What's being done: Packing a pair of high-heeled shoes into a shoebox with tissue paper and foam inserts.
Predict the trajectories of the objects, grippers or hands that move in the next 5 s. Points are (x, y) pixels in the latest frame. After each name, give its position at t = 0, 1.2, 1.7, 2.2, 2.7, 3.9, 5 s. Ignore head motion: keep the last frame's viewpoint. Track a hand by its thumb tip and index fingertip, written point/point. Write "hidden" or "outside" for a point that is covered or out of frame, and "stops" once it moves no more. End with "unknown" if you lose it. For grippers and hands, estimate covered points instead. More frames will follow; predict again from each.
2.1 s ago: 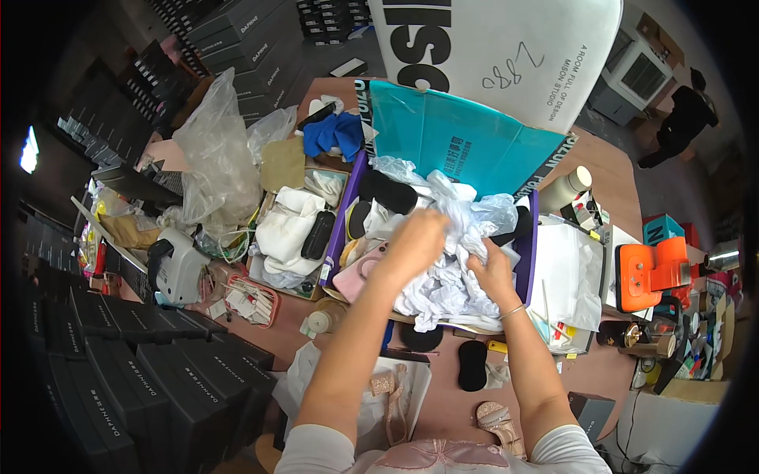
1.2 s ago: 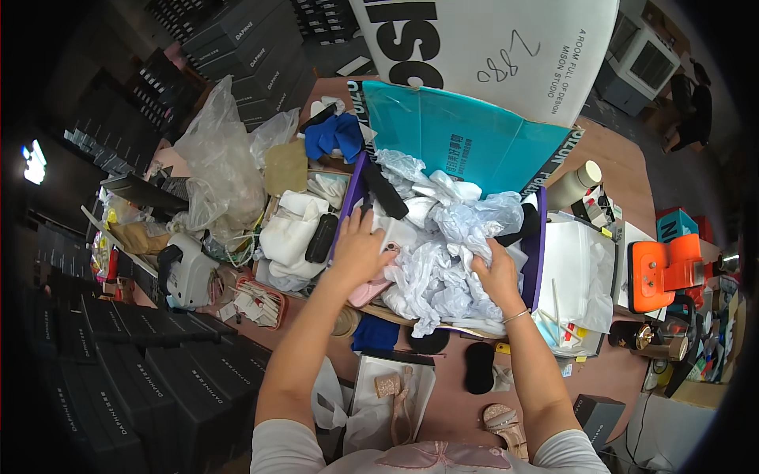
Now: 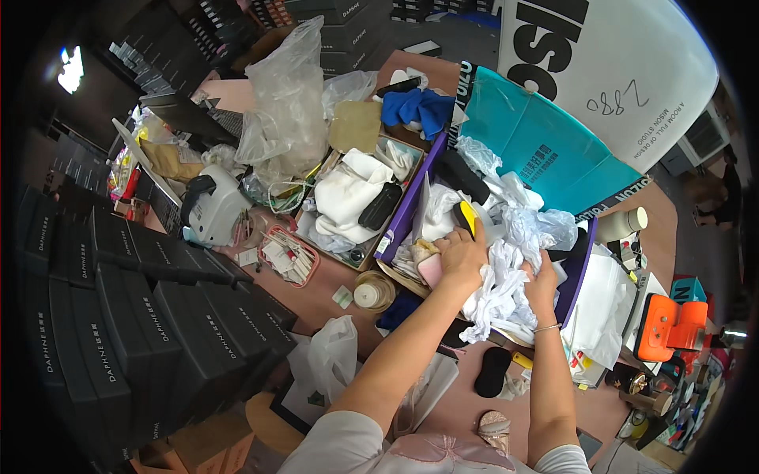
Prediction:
bunch of crumpled white tissue paper: (516, 255) (512, 250) (517, 235) (509, 220) (506, 212) (498, 211) (495, 212)
stack of white foam inserts: hidden hidden (515, 297) (510, 263) (510, 249) (502, 245) (491, 237)
pink phone: (432, 269) (441, 255) (441, 255) (441, 255) (441, 255) (441, 255) hidden
black and yellow sponge: (466, 218) (448, 214) stops
left hand: (480, 251)/(472, 220) (497, 328)/(519, 291) (503, 281)/(509, 252) (492, 278)/(521, 236) (478, 252)/(513, 220) (474, 251)/(504, 213) (474, 247)/(494, 206)
right hand: (524, 263)/(537, 249) (527, 263)/(536, 246) (525, 291)/(537, 253) (533, 264)/(542, 238) (519, 309)/(516, 300) (537, 308)/(550, 280) (501, 299)/(513, 285)

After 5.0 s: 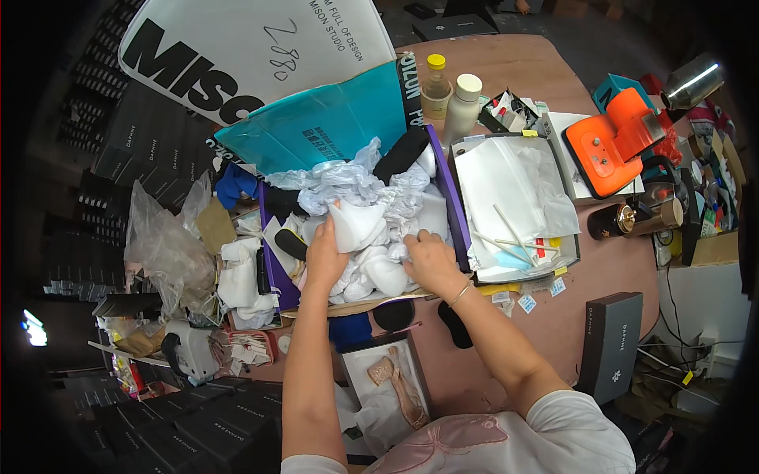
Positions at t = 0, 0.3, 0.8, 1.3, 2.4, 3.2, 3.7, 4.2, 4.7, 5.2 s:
bunch of crumpled white tissue paper: (350, 196) (350, 196) (350, 196) (358, 204) (353, 198) (359, 189) (359, 189) (346, 189) (347, 222) (351, 222)
stack of white foam inserts: (355, 225) (350, 228) (340, 236) (325, 238) (304, 239) (307, 239) (311, 238) (314, 236) hidden hidden
black oblong sponge: (401, 154) (401, 154) (401, 154) (401, 154) (401, 154) (401, 154) (404, 244) (429, 269) stops
left hand: (350, 243)/(334, 202) (344, 245)/(330, 205) (348, 259)/(328, 225) (338, 260)/(325, 241) (320, 258)/(315, 254) (327, 262)/(316, 248) (331, 261)/(317, 245) (333, 259)/(318, 243) (331, 267)/(320, 248) (327, 262)/(316, 243)
right hand: (408, 262)/(409, 244) (361, 279)/(361, 268) (373, 273)/(369, 260) (367, 242)/(386, 219) (365, 260)/(372, 226) (428, 263)/(418, 245) (415, 253)/(417, 239) (363, 208)/(367, 175) (346, 265)/(358, 253) (349, 262)/(359, 249)

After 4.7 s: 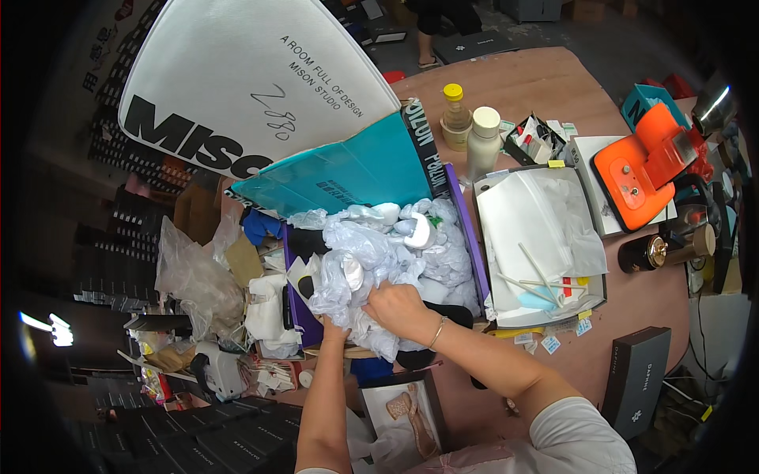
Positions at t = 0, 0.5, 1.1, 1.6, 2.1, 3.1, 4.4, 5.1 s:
bunch of crumpled white tissue paper: (362, 273) (364, 273) (394, 258) (397, 258) (397, 270) (383, 269) (386, 254) (382, 270)
left hand: (355, 304)/(344, 285) (350, 300)/(340, 281) (429, 276)/(425, 259) (421, 291)/(418, 265) (355, 299)/(345, 284) (330, 299)/(330, 286) (397, 332)/(382, 292) (420, 425)/(419, 416)
right hand: (365, 309)/(377, 296) (368, 306)/(379, 293) (461, 250)/(453, 236) (427, 242)/(412, 221) (428, 228)/(424, 209) (425, 229)/(423, 215) (425, 306)/(407, 268) (545, 408)/(546, 384)

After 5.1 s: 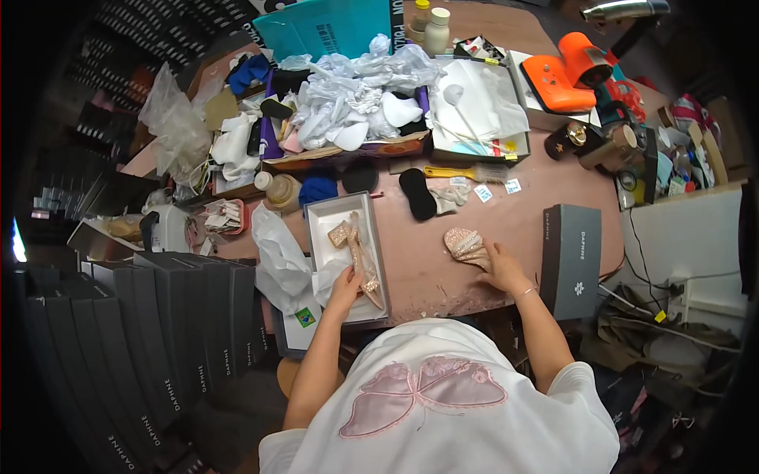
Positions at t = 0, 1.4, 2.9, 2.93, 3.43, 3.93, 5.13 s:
rose-gold high-heeled sandal: (357, 257) (357, 257) (357, 257) (357, 257) (357, 257) (353, 243) (458, 263)
rose-gold high-heeled sandal: (477, 252) (399, 290) (400, 256) (397, 249) (448, 243) (437, 258) (437, 258)
white tissue paper sheet: (330, 280) (330, 280) (330, 280) (330, 280) (336, 276) (320, 281) (347, 260)
left hand: (360, 271)/(359, 268) (369, 270)/(407, 255) (321, 280)/(333, 275) (312, 290)/(325, 286) (343, 282)/(335, 264) (300, 269)/(295, 266) (340, 281)/(320, 264)
right hand: (484, 269)/(484, 241) (397, 263)/(390, 241) (429, 206)/(420, 210) (436, 204)/(425, 208) (478, 266)/(473, 256) (369, 276)/(372, 262) (492, 275)/(479, 269)

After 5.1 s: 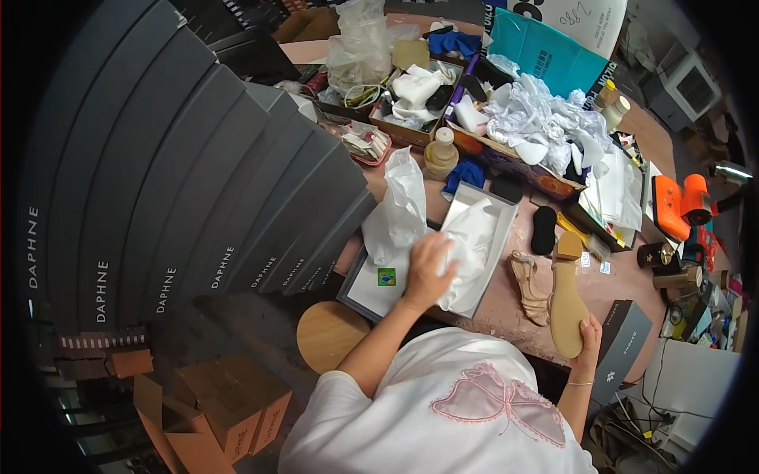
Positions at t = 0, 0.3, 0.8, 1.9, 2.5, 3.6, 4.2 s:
rose-gold high-heeled sandal: (568, 296) (563, 294) (555, 326) (361, 459) (408, 406) (391, 250) (372, 259)
left hand: (452, 263)/(449, 238) (405, 242)/(402, 231) (428, 305)/(424, 278) (365, 459)/(371, 441) (425, 409)/(429, 388) (392, 246)/(394, 244) (374, 261)/(371, 257)
right hand: (583, 319)/(573, 311) (580, 322)/(570, 312) (558, 357)/(556, 346) (383, 473)/(379, 462) (428, 425)/(424, 412) (598, 206)/(596, 203) (600, 177)/(612, 169)

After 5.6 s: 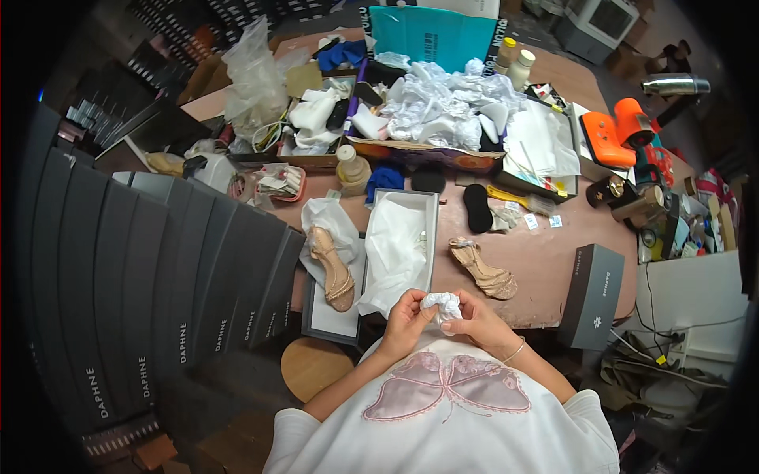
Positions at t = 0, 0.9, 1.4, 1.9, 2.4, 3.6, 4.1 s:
rose-gold high-heeled sandal: (483, 269) (483, 269) (483, 269) (483, 273) (442, 274) (440, 276) (462, 260)
small white tissue wad: (441, 307) (464, 312) (513, 336) (538, 262) (449, 285) (453, 314) (472, 304)
left hand: (435, 306)/(431, 298) (451, 312)/(453, 298) (463, 283)/(455, 279) (468, 257)/(475, 250) (436, 255)/(446, 254) (424, 253)/(440, 259) (456, 245)/(466, 246)
right hand: (443, 323)/(442, 304) (464, 316)/(465, 293) (499, 345)/(500, 329) (526, 268)/(519, 251) (457, 296)/(455, 275) (444, 339)/(455, 304) (453, 324)/(462, 295)

